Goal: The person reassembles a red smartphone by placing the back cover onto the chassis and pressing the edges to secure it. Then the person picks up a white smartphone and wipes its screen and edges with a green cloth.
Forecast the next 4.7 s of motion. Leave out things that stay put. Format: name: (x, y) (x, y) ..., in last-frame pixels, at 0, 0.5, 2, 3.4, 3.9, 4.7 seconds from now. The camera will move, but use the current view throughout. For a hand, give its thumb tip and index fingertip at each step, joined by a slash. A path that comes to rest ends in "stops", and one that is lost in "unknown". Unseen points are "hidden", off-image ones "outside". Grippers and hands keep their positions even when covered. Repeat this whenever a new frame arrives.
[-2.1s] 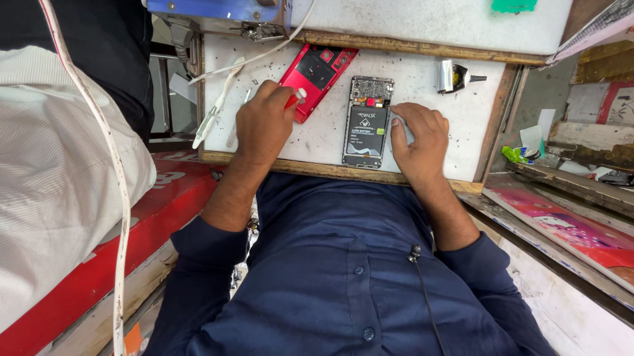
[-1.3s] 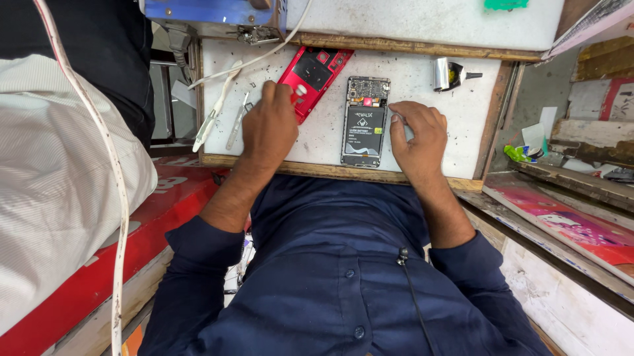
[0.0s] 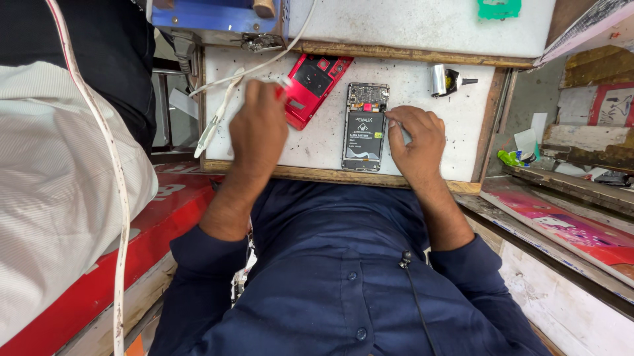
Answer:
red phone back cover: (313, 87) (313, 87) (313, 87) (313, 74) (297, 91) (309, 107)
red and white screwdriver: (279, 91) (269, 72) outside stops
left hand: (284, 97)/(274, 90) (275, 81)/(265, 63) (309, 101)/(303, 79) (303, 119)/(295, 86) (270, 112)/(268, 102) (294, 147)/(295, 126)
right hand: (393, 122)/(389, 115) (402, 117)/(399, 105) (527, 34)/outside (398, 116)/(389, 107) (390, 115)/(383, 105) (328, 158)/(326, 146)

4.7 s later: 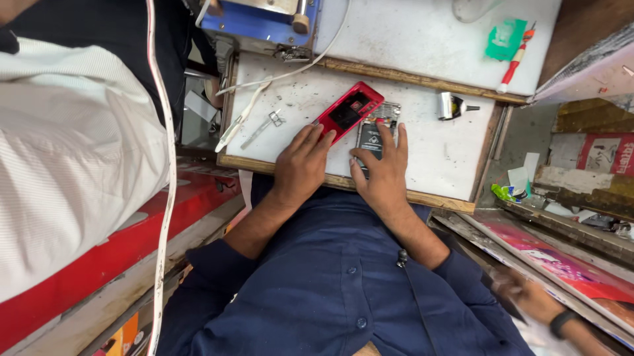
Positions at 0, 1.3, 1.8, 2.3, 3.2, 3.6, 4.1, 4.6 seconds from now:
red phone back cover: (343, 115) (357, 126) (369, 111) (359, 101) (380, 94) (374, 90) stops
left hand: (327, 148)/(331, 129) (336, 155)/(332, 151) (341, 147)/(334, 128) (286, 117)/(280, 97) (298, 111)/(295, 106) (319, 103)/(316, 87) (306, 35)/(291, 31) (328, 94)/(317, 81)
right hand: (353, 162)/(353, 151) (355, 159)/(358, 154) (359, 142)/(362, 134) (342, 94)/(348, 85) (321, 106)/(324, 91) (324, 104)/(326, 103) (357, 95)/(352, 90) (521, 354)/(482, 328)

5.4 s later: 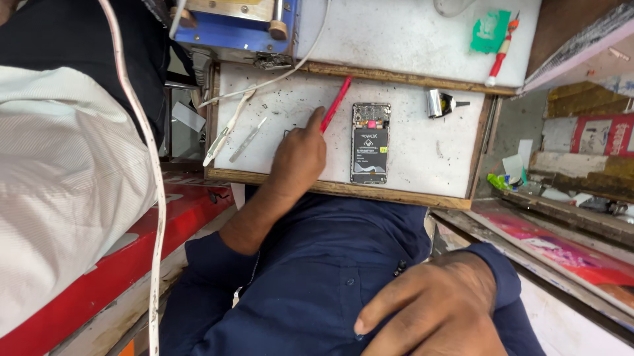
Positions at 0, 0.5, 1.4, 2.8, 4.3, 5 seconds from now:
red phone back cover: (335, 106) (309, 118) (315, 133) (346, 114) (361, 150) (367, 148)
smartphone chassis with battery and screen: (369, 142) (369, 142) (365, 140) (372, 123) (369, 154) (374, 150)
left hand: (322, 137)/(319, 107) (294, 140)/(305, 113) (300, 145)/(323, 122) (335, 138)/(337, 113) (343, 157)/(346, 145) (353, 155)/(355, 145)
right hand: outside (364, 171)/(381, 124) (376, 148)/(379, 122) (389, 130)/(368, 112) (373, 150)/(378, 129) (364, 155)/(364, 144)

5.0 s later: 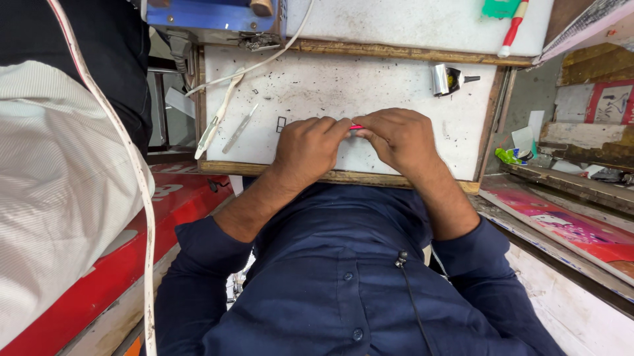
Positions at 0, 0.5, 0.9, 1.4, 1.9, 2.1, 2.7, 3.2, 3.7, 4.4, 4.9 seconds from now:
left hand: (346, 134)/(348, 123) (333, 125)/(330, 121) (280, 106)/(276, 92) (292, 121)/(286, 112) (381, 123)/(377, 116) (383, 126)/(382, 117) (375, 125)/(382, 117) (367, 134)/(376, 123) (360, 138)/(348, 137) (362, 140)/(348, 135) (335, 131)/(334, 117)
right hand: (358, 133)/(358, 121) (359, 121)/(356, 114) (368, 127)/(369, 110) (379, 131)/(377, 121) (373, 130)/(373, 122) (372, 129)/(371, 122) (371, 128)/(372, 118) (374, 126)/(373, 116) (386, 135)/(383, 128) (383, 133)/(397, 132) (367, 130)/(363, 115)

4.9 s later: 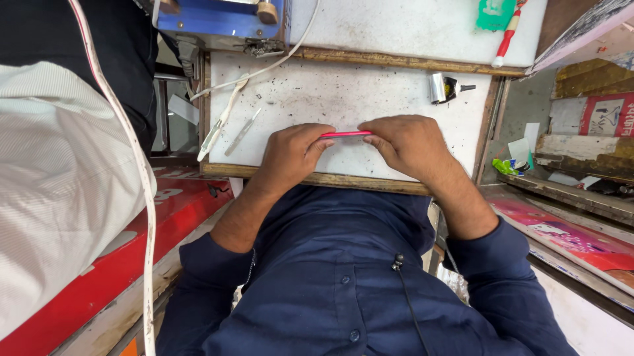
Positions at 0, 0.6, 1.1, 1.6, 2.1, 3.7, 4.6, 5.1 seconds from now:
red phone back cover: (349, 133) (343, 126) (351, 135) (357, 125) (358, 108) outside outside outside
smartphone chassis with battery and screen: (349, 138) (343, 129) (352, 138) (357, 132) (357, 130) outside outside outside
left hand: (335, 141)/(334, 128) (334, 131)/(335, 113) (350, 138)/(348, 120) (333, 137)/(331, 127) (323, 123)/(313, 96) outside outside outside
right hand: (366, 141)/(362, 127) (363, 129)/(358, 116) (369, 141)/(369, 129) (379, 129)/(392, 107) (392, 121)/(386, 117) (345, 157)/(340, 153) stops

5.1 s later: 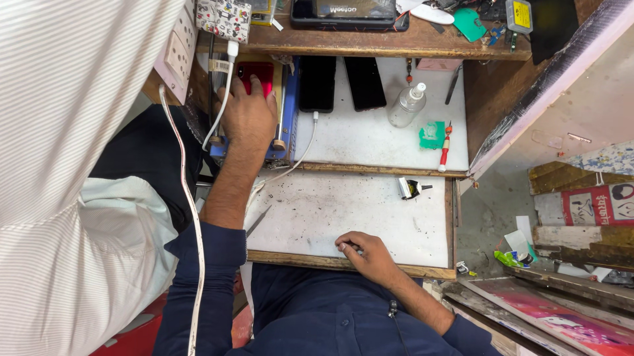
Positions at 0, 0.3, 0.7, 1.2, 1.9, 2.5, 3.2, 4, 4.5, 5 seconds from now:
right hand: (342, 247)/(338, 242) (341, 247)/(337, 242) (340, 246)/(336, 242) (344, 249)/(339, 247) (199, 274)/(160, 256) (12, 252)/outside (283, 260)/(261, 254) (354, 254)/(348, 246) (354, 251)/(348, 244) (355, 245)/(349, 237)

